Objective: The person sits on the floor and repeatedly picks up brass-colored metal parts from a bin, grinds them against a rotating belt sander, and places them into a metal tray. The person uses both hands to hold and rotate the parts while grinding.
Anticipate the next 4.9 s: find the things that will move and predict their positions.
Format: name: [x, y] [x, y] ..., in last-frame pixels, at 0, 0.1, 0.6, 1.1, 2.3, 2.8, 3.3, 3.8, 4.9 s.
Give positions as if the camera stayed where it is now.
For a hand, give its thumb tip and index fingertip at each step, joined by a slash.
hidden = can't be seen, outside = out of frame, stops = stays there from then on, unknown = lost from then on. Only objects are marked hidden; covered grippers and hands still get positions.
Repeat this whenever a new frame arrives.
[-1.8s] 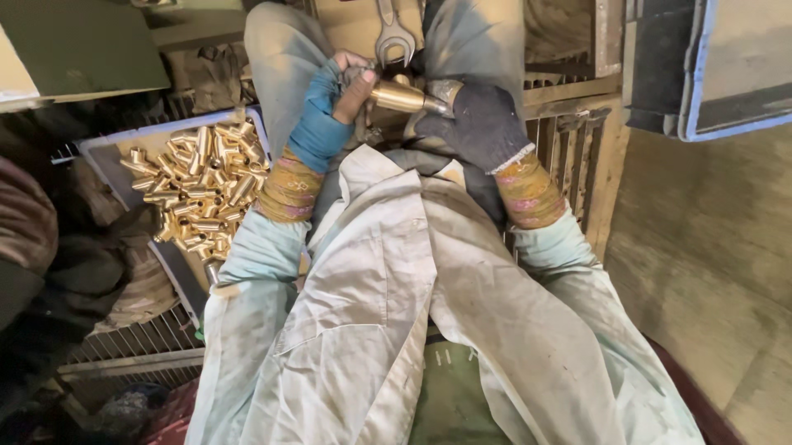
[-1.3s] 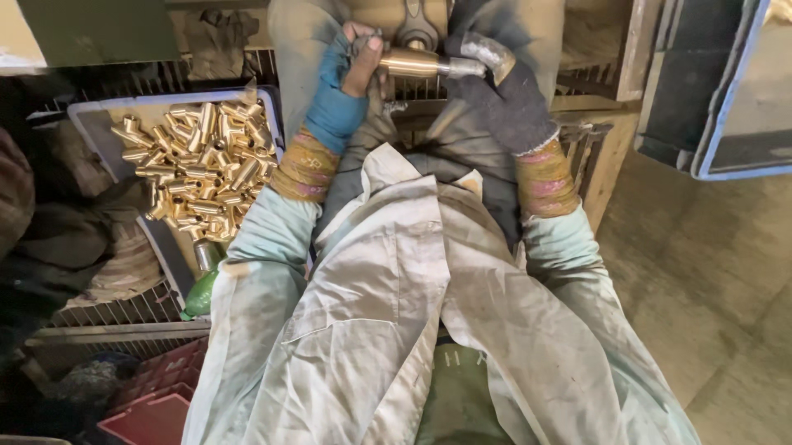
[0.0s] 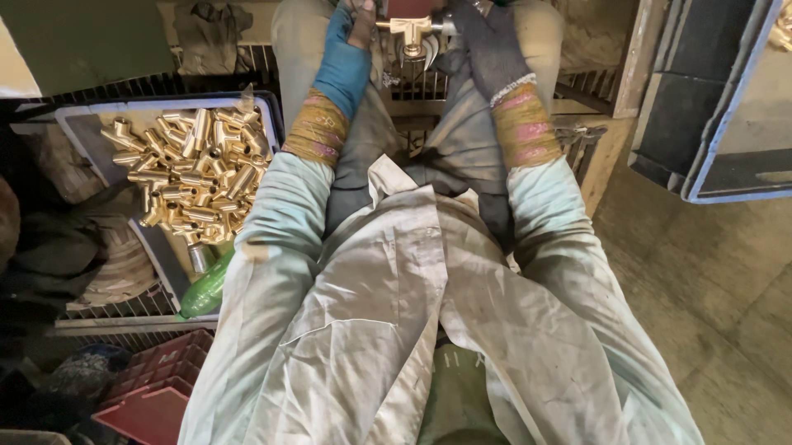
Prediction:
brass T-shaped fitting: [411, 30] [408, 27] [406, 8] [406, 23] [401, 15] [414, 61] [419, 9] [416, 15] [412, 24]
short steel holding tube: [443, 27] [442, 24] [453, 9] [436, 20] [431, 7] [449, 9] [466, 11] [452, 15] [441, 20]
left hand: [369, 7]/outside [367, 4]/outside outside outside/[366, 3] outside/[364, 9] [367, 48]/[363, 37] outside/[386, 9] outside [370, 0]/[374, 3]
right hand: [462, 11]/[450, 16] [458, 16]/[449, 10] [449, 19]/[480, 4] outside/[444, 9] outside [468, 86]/[472, 65] [468, 25]/[491, 4] [462, 14]/[478, 9] [457, 5]/[454, 13]

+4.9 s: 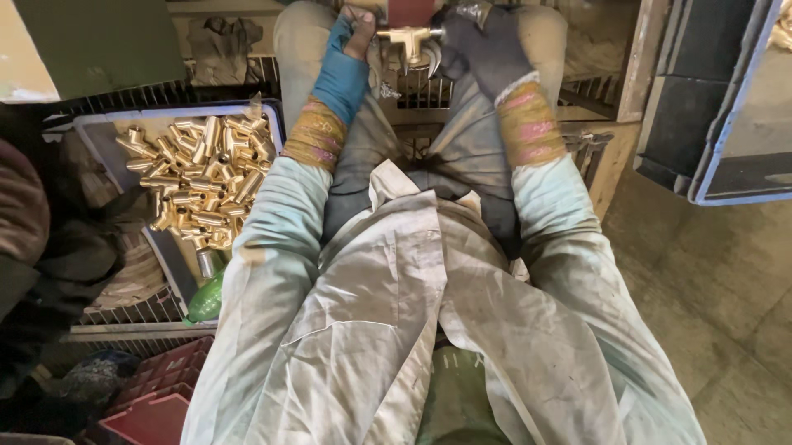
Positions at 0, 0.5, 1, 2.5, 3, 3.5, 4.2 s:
brass T-shaped fitting: [410, 37] [403, 25] [402, 61] hidden hidden hidden hidden
short steel holding tube: [437, 32] [450, 21] [432, 63] hidden hidden hidden [502, 181]
left hand: [369, 15]/[372, 18] [359, 9]/[360, 16] [378, 39]/[377, 30] [366, 86]/[361, 76] [369, 89]/[363, 78] [376, 84]/[371, 74] [390, 113]/[389, 101]
right hand: [452, 17]/[450, 26] [443, 29]/[442, 19] [429, 74]/[450, 50] unknown

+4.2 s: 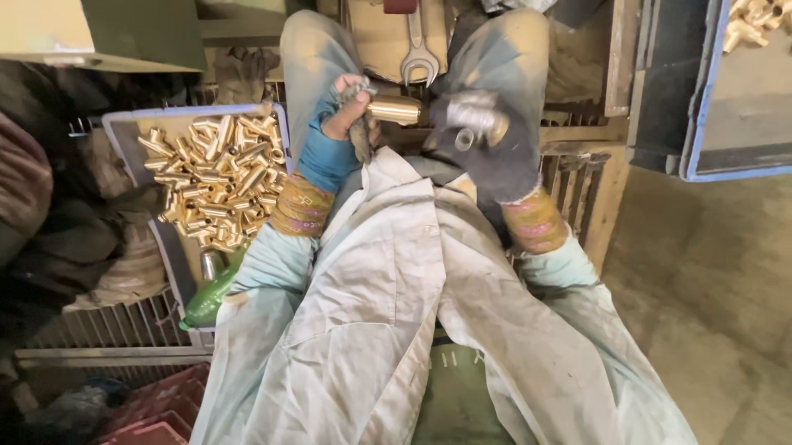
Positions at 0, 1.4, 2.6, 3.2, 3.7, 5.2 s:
brass T-shaped fitting: [395, 110] [404, 39] [394, 40] [393, 43] [391, 32] [413, 62]
short steel holding tube: [465, 138] [443, 36] [436, 36] [422, 36] [431, 24] [460, 65]
left hand: [364, 94]/[364, 85] [365, 30]/[369, 24] [359, 30]/[365, 24] [356, 30]/[361, 23] [354, 31]/[356, 20] [377, 57]/[374, 52]
right hand: [436, 142]/[439, 118] [431, 58]/[451, 45] [434, 46]/[458, 28] [431, 29]/[430, 34] [425, 36]/[443, 36] [458, 72]/[457, 52]

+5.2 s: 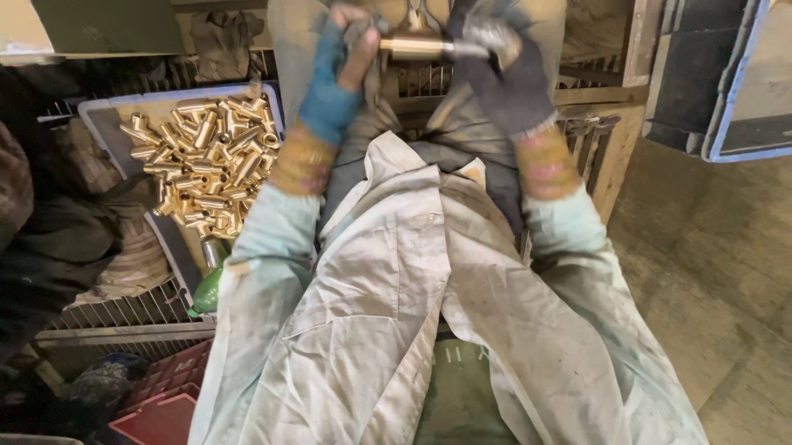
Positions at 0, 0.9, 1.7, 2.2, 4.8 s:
brass T-shaped fitting: [415, 44] [404, 2] [401, 6] [324, 66] hidden
short steel holding tube: [468, 49] outside [434, 6] [418, 106] hidden
left hand: [374, 39]/[370, 32] outside outside [291, 61]/[283, 50] [388, 74]/[401, 72]
right hand: [465, 57]/[464, 34] outside outside [407, 130]/[402, 117] [487, 79]/[495, 52]

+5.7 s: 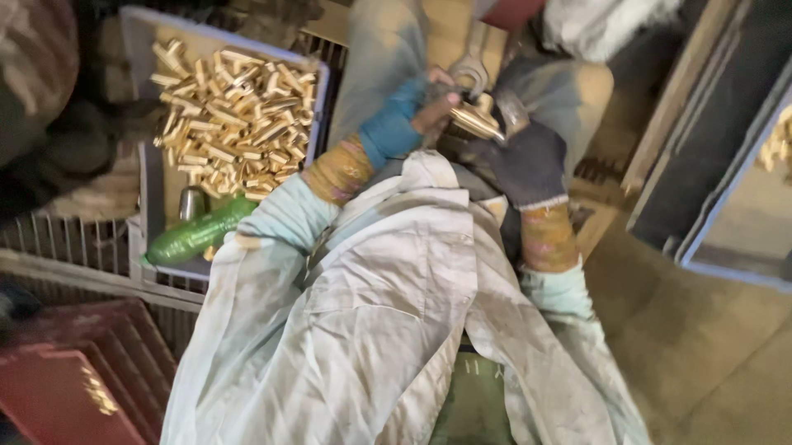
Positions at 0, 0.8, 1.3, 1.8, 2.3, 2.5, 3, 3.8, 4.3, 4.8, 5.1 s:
brass T-shaped fitting: [476, 119] [483, 53] [477, 62] [478, 56] [476, 49] [473, 59] [478, 52] [468, 56] [487, 101] [489, 60] [483, 49]
short steel holding tube: hidden [525, 62] [509, 65] [514, 64] [517, 57] [504, 59] [514, 55] [497, 57] [519, 112] [529, 75] [527, 60]
left hand: [455, 98]/[452, 94] [449, 33]/[454, 32] [446, 36]/[451, 27] [448, 30]/[453, 23] [444, 26]/[445, 32] [444, 28]/[444, 32] [446, 26]/[447, 28] [443, 33]/[440, 40] [452, 85]/[448, 75] [455, 38]/[459, 45] [449, 27]/[453, 27]
right hand: [469, 142]/[494, 95] [522, 75]/[521, 65] [526, 60]/[521, 60] [531, 61]/[526, 56] [515, 60]/[517, 53] [519, 56]/[513, 60] [523, 55]/[519, 55] [518, 43]/[508, 55] [528, 123]/[536, 109] [526, 83]/[528, 73] [516, 69]/[528, 54]

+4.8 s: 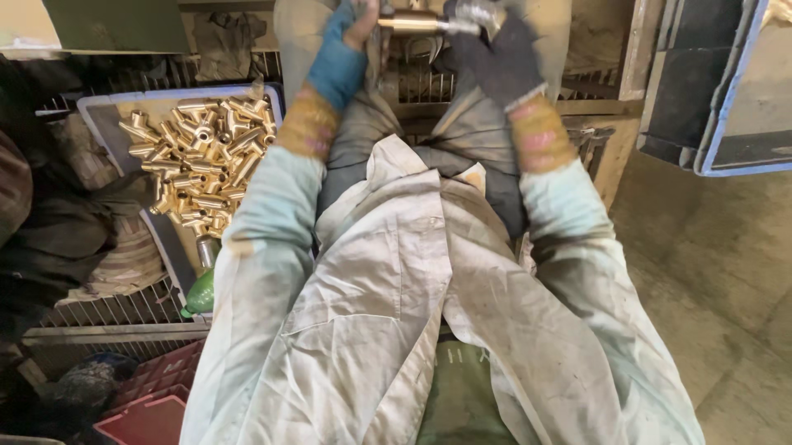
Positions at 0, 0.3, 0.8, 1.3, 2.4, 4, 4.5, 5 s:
brass T-shaped fitting: hidden hidden hidden hidden hidden hidden [637, 57] [450, 113]
short steel holding tube: [459, 26] [454, 9] [441, 6] hidden [469, 104] hidden hidden [505, 112]
left hand: [371, 7]/[381, 12] outside outside outside [166, 97]/[138, 83] [383, 88]/[376, 76] [461, 103]/[455, 82] [419, 113]/[410, 91]
right hand: [457, 36]/[458, 24] [444, 23]/[454, 1] outside/[450, 1] [444, 17]/[440, 2] [456, 116]/[455, 98] unknown

